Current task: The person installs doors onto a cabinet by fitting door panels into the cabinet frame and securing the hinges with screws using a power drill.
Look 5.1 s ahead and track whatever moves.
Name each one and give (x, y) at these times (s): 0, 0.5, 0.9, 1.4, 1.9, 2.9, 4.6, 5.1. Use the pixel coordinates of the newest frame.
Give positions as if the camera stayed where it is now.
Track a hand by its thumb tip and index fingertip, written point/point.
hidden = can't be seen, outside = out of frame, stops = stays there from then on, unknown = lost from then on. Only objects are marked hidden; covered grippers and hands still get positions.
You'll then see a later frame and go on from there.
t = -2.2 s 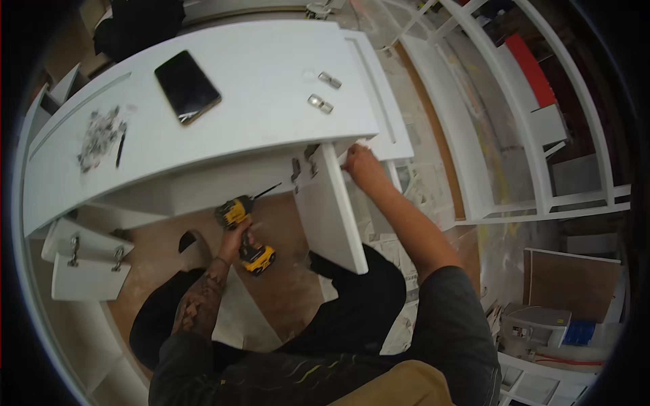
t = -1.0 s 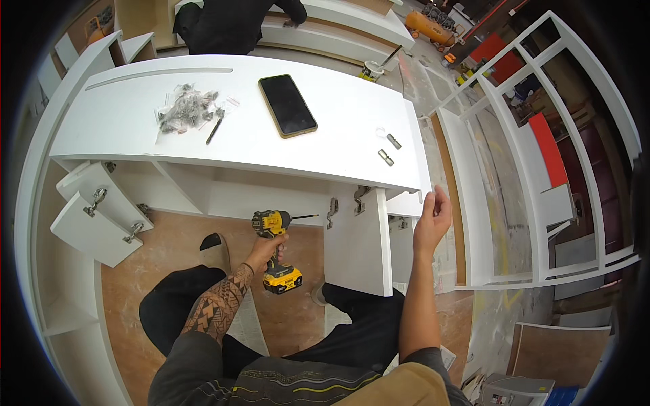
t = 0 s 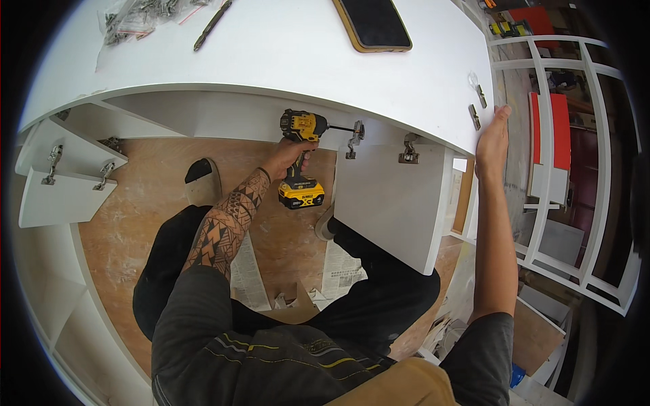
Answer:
yellow and black cordless drill: (301, 156) (301, 159) (300, 160) (300, 159) (298, 157) (292, 156) (280, 174) (263, 244)
left hand: (318, 146)/(312, 148) (317, 147)/(312, 150) (317, 149)/(312, 151) (318, 147)/(312, 150) (314, 148)/(310, 151) (308, 145)/(305, 148) (296, 158)/(296, 169) (287, 227)/(290, 226)

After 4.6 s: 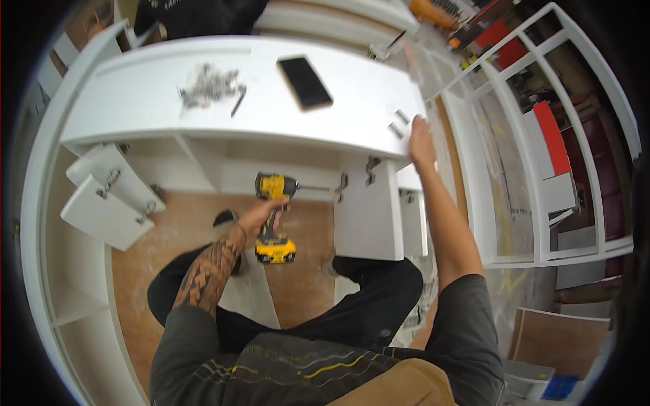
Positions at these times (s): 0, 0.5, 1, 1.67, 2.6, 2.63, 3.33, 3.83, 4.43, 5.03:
yellow and black cordless drill: (274, 215) (253, 238) (265, 249) (275, 249) (272, 242) (269, 241) (290, 211) stops
left hand: (284, 202)/(286, 211) (268, 225)/(273, 230) (282, 239)/(285, 241) (294, 243)/(289, 244) (282, 225)/(287, 231) (279, 222)/(284, 229) (299, 197)/(301, 206) stops
right hand: (414, 119)/(422, 120) (364, 204)/(342, 204) (369, 204)/(365, 198) (377, 198)/(374, 194) (378, 203)/(375, 196) (385, 200)/(385, 191) (420, 118)/(432, 119) unknown

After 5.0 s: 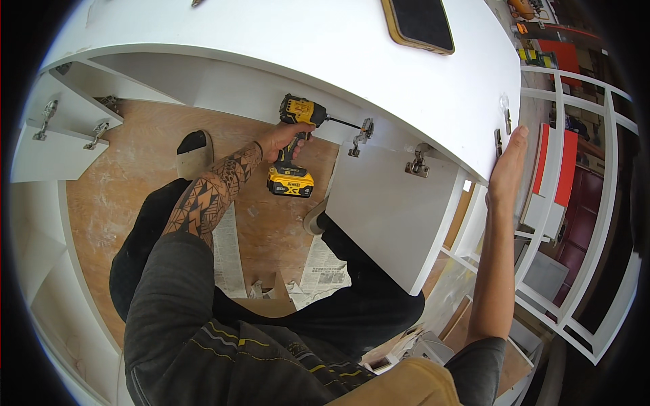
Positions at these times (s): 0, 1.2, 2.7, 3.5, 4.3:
yellow and black cordless drill: (296, 142) (290, 189) hidden (230, 243) (230, 243)
white hinged cabinet door: (390, 208) (390, 208) (419, 199) (384, 148) (387, 131)
left hand: (316, 127)/(309, 139) (296, 194)/(292, 182) (404, 288)/(422, 273) (322, 114)/(303, 107) (290, 121)/(279, 119)
right hand: (521, 129)/(521, 128) (513, 114)/(522, 131) (517, 104)/(520, 118) (525, 112)/(527, 128) (524, 114)/(527, 129)

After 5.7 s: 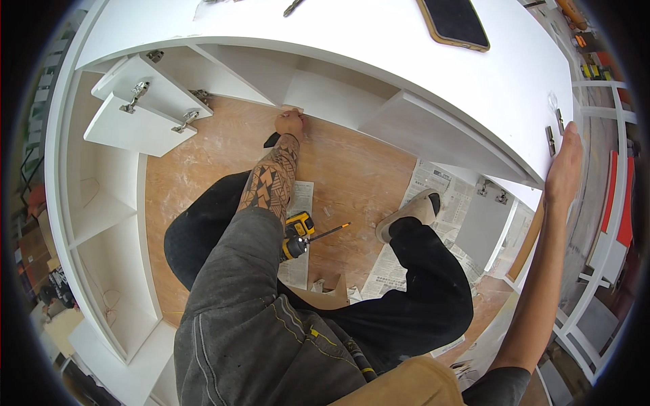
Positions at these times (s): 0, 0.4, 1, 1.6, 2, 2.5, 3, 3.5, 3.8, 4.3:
white hinged cabinet door: (442, 139) (442, 139) (452, 146) (465, 199) (462, 186) (458, 215) (466, 204) (474, 199) stops
white hinged cabinet door: (137, 127) (137, 127) (137, 127) (137, 127) (137, 127) (137, 127) (137, 127) (146, 119) (139, 152) (72, 293)
left hand: (294, 108)/(293, 110) (291, 109)/(294, 111) (390, 125)/(396, 95) (402, 249)/(420, 226) (328, 322)/(347, 302) (290, 327)/(296, 299) (262, 214)/(267, 185) (128, 112)/(117, 88) (127, 153)/(122, 141) unknown
right hand: (569, 125)/(576, 133) (567, 123)/(575, 132) (567, 129)/(583, 138) (456, 191)/(478, 176) (478, 217)/(493, 195) (464, 270)/(502, 258) (456, 292)/(473, 273) (387, 226)/(397, 206) (350, 213)/(359, 193) (269, 294)/(279, 232)

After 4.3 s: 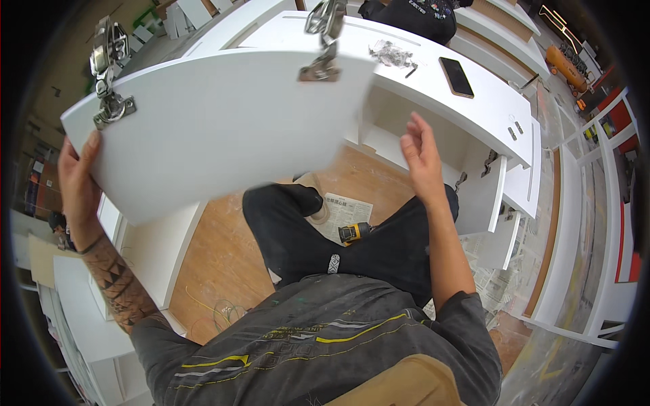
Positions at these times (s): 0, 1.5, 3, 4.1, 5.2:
white hinged cabinet door: (218, 127) (378, 224) (365, 219) (357, 220) (371, 224)
small metal hinge cover: hidden (419, 154) hidden (422, 138) (422, 138)
small metal hinge cover: hidden hidden (312, 144) (289, 134) (332, 45)
left hand: (105, 137)/(108, 124) (425, 151)/(426, 146) (308, 143)/(307, 147) (286, 139)/(294, 143) (330, 46)/(322, 43)
right hand: (404, 139)/(410, 122) (435, 172)/(446, 161) (369, 152)/(383, 134) (337, 151)/(345, 140) (336, 149)/(338, 150)

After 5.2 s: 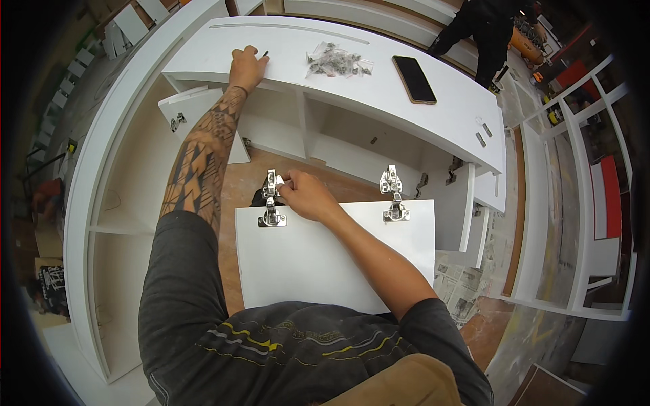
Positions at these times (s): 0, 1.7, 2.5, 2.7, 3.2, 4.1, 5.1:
yellow and black cordless drill: hidden (321, 259) (321, 259) (321, 259) (321, 259) (313, 257) (338, 216)
white hinged cabinet door: (333, 259) (271, 197) (294, 192) (293, 192) (287, 191) (286, 189) (292, 187)
left hand: (263, 57)/(253, 54) (243, 203)/(234, 192) (282, 189)/(273, 183) (282, 189)/(276, 181) (279, 189)/(268, 184) (280, 188)/(268, 186) (285, 188)/(276, 181)
right hand: (281, 186)/(285, 183) (413, 256)/(426, 248) outside outside (497, 273)/(475, 239) (314, 245)/(326, 249) (331, 212)/(348, 205)

